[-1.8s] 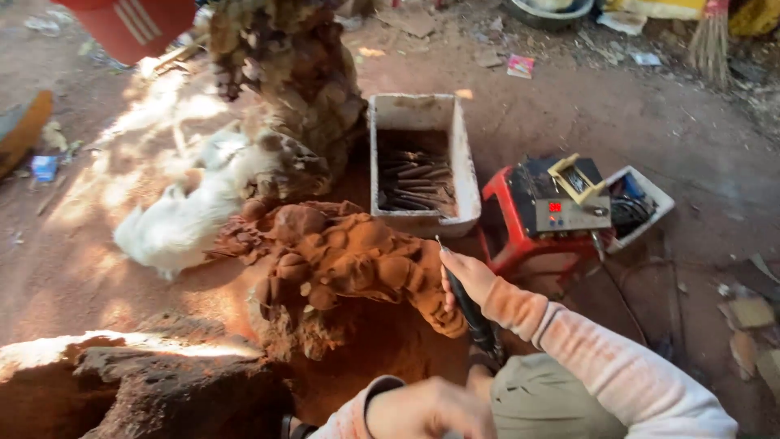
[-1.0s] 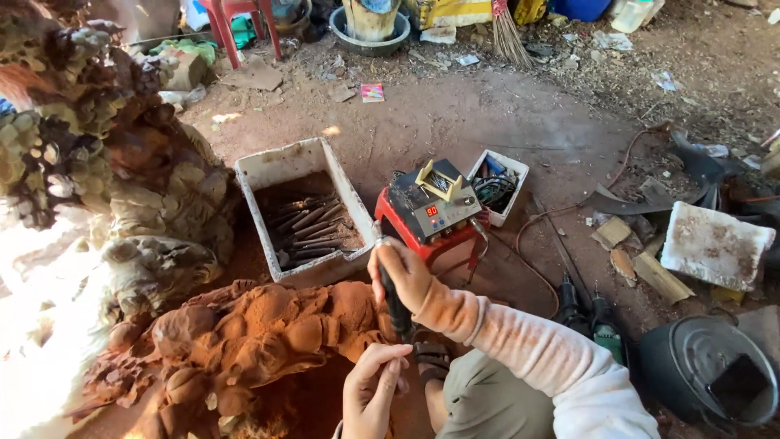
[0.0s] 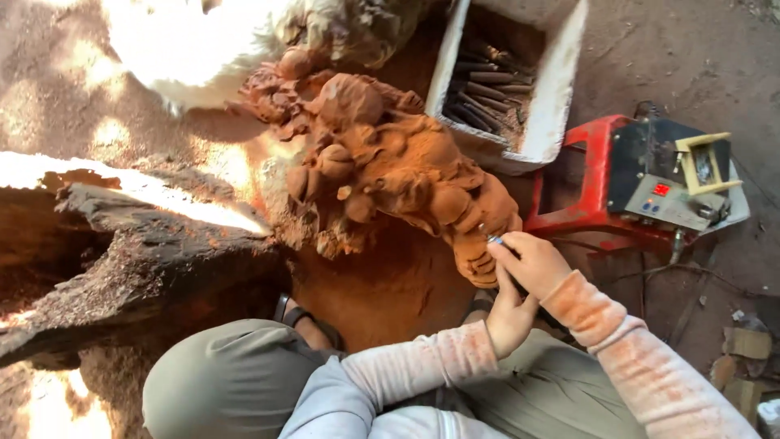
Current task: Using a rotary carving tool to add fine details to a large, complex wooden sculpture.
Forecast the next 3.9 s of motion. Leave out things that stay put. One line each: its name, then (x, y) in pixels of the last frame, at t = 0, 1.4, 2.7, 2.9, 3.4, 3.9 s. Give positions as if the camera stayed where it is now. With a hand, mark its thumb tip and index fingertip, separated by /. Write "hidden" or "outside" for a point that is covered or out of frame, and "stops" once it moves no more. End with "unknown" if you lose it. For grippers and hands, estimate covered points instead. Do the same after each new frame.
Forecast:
black rotary carving tool: (516, 276) (479, 259) (484, 265) (481, 272) (471, 279) (467, 280)
left hand: (537, 283)/(494, 248) (509, 263)/(500, 249) (509, 272)/(489, 260) (510, 279)/(488, 266) (482, 289)/(466, 274) (477, 290)/(463, 277)
right hand: (491, 245)/(502, 256) (449, 243)/(472, 248) (457, 250)/(479, 254) (453, 254)/(476, 257) (445, 252)/(467, 257) (439, 248)/(463, 258)

